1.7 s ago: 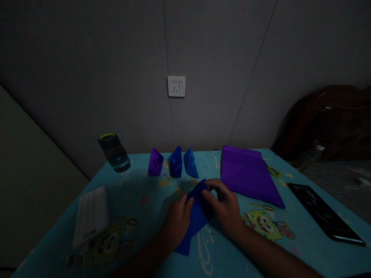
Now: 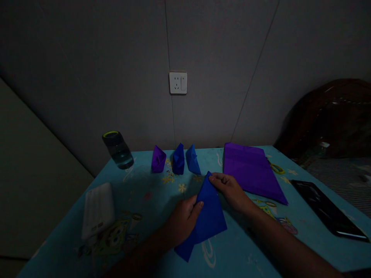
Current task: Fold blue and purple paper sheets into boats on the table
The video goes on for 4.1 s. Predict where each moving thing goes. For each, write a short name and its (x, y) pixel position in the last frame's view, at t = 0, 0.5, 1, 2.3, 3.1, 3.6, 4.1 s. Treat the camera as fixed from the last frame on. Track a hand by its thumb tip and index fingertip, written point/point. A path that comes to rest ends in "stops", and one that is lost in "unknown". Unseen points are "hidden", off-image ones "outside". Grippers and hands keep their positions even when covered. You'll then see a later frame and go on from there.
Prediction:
dark blue origami paper boat: (206, 214) (222, 188) (222, 190) (213, 183) (217, 183) (215, 186) (209, 176)
left hand: (203, 201)/(204, 210) (202, 203)/(204, 192) (191, 199)/(203, 190) (193, 189)/(191, 181) (201, 207)/(201, 185) (191, 188)/(197, 187) (190, 185)/(194, 183)
right hand: (209, 177)/(207, 185) (231, 161)/(231, 168) (229, 163)/(228, 169) (230, 162)/(229, 161) (231, 161)/(230, 160) (229, 162)/(227, 162) (232, 161)/(229, 161)

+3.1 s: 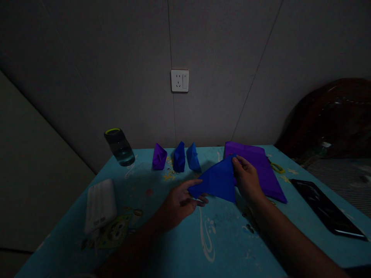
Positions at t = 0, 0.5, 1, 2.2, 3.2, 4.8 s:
dark blue origami paper boat: (217, 181) (216, 183) (209, 173) (196, 165) (199, 180) (190, 168)
left hand: (201, 204)/(202, 182) (192, 184)/(198, 184) (190, 182)/(194, 181) (190, 182)/(194, 182) (178, 186)/(189, 172) (185, 178)/(186, 174)
right hand: (232, 159)/(231, 158) (229, 160)/(228, 160) (232, 159)/(230, 159) (217, 183)/(211, 173) (214, 178)/(198, 181) (208, 182)/(210, 160)

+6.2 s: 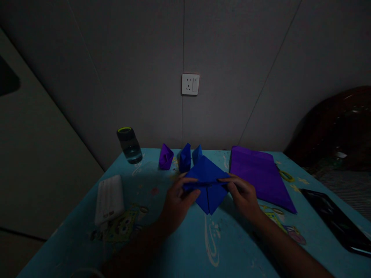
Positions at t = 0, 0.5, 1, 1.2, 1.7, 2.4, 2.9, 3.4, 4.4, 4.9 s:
dark blue origami paper boat: (206, 185) (206, 187) (203, 201) (204, 203) (200, 188) (204, 189) (204, 187) (206, 192) (201, 190) (206, 193)
left hand: (198, 188)/(194, 179) (195, 184)/(190, 181) (200, 187)/(199, 184) (198, 185)/(199, 183) (192, 178)/(193, 175) (199, 184)/(200, 181) (200, 189)/(188, 171) (199, 191)/(197, 191) (191, 179)/(192, 179) (210, 206)/(202, 177)
right hand: (226, 182)/(217, 182) (222, 180)/(219, 183) (214, 186)/(208, 181) (214, 184)/(207, 181) (206, 197)/(200, 198) (207, 192)/(206, 179) (209, 190)/(203, 192) (214, 193)/(208, 200) (204, 199)/(204, 203) (209, 192)/(202, 179)

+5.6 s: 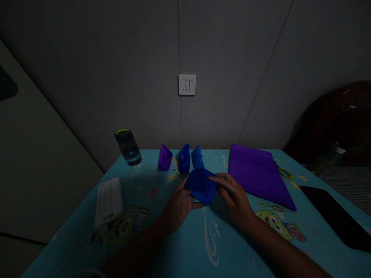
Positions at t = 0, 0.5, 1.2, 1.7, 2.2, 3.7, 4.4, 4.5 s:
dark blue origami paper boat: (202, 185) (201, 185) (206, 201) (208, 209) (204, 184) (205, 195) (208, 190) (210, 191)
left hand: (194, 188)/(199, 173) (204, 193)/(202, 183) (208, 202)/(206, 203) (203, 199)/(204, 201) (184, 176)/(184, 178) (209, 198)/(211, 209) (213, 204)/(212, 212) (215, 205)/(214, 216)
right hand: (218, 186)/(208, 179) (220, 187)/(207, 187) (207, 204)/(203, 196) (207, 201)/(207, 197) (224, 175)/(225, 175) (209, 188)/(209, 194) (206, 192)/(208, 204) (210, 189)/(214, 203)

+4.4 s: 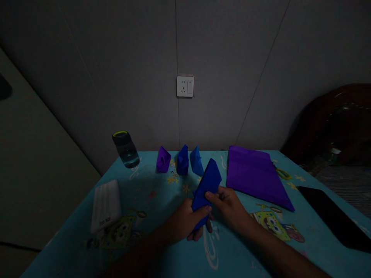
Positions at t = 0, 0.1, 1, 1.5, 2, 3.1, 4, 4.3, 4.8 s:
dark blue origami paper boat: (206, 192) (209, 193) (205, 176) (194, 190) (189, 185) (179, 177) (202, 203) (199, 200) (197, 193)
left hand: (212, 205)/(210, 214) (214, 207)/(213, 218) (210, 199)/(210, 218) (194, 185)/(191, 209) (187, 181)/(188, 203) unknown
right hand: (205, 194)/(207, 206) (208, 190)/(213, 205) (207, 188)/(208, 200) (200, 199)/(201, 211) (199, 199)/(198, 212) (196, 209)/(193, 239) (204, 192)/(199, 193) (201, 193)/(202, 179) (201, 201)/(200, 180)

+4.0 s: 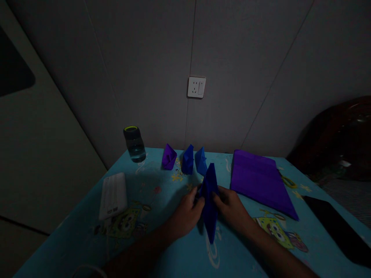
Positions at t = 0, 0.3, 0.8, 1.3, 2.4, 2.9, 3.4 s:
dark blue origami paper boat: (209, 201) (207, 198) (204, 192) (198, 178) (217, 164) stops
left hand: (205, 196)/(209, 185) (206, 197)/(211, 187) (203, 188)/(206, 186) (197, 181)/(195, 176) (205, 189)/(208, 198) (204, 189)/(207, 199) (206, 191)/(208, 201)
right hand: (209, 192)/(204, 193) (206, 193)/(208, 179) (206, 200)/(206, 180) (200, 214)/(197, 206) (222, 175)/(221, 176) (244, 197)/(240, 185) (258, 198)/(253, 194)

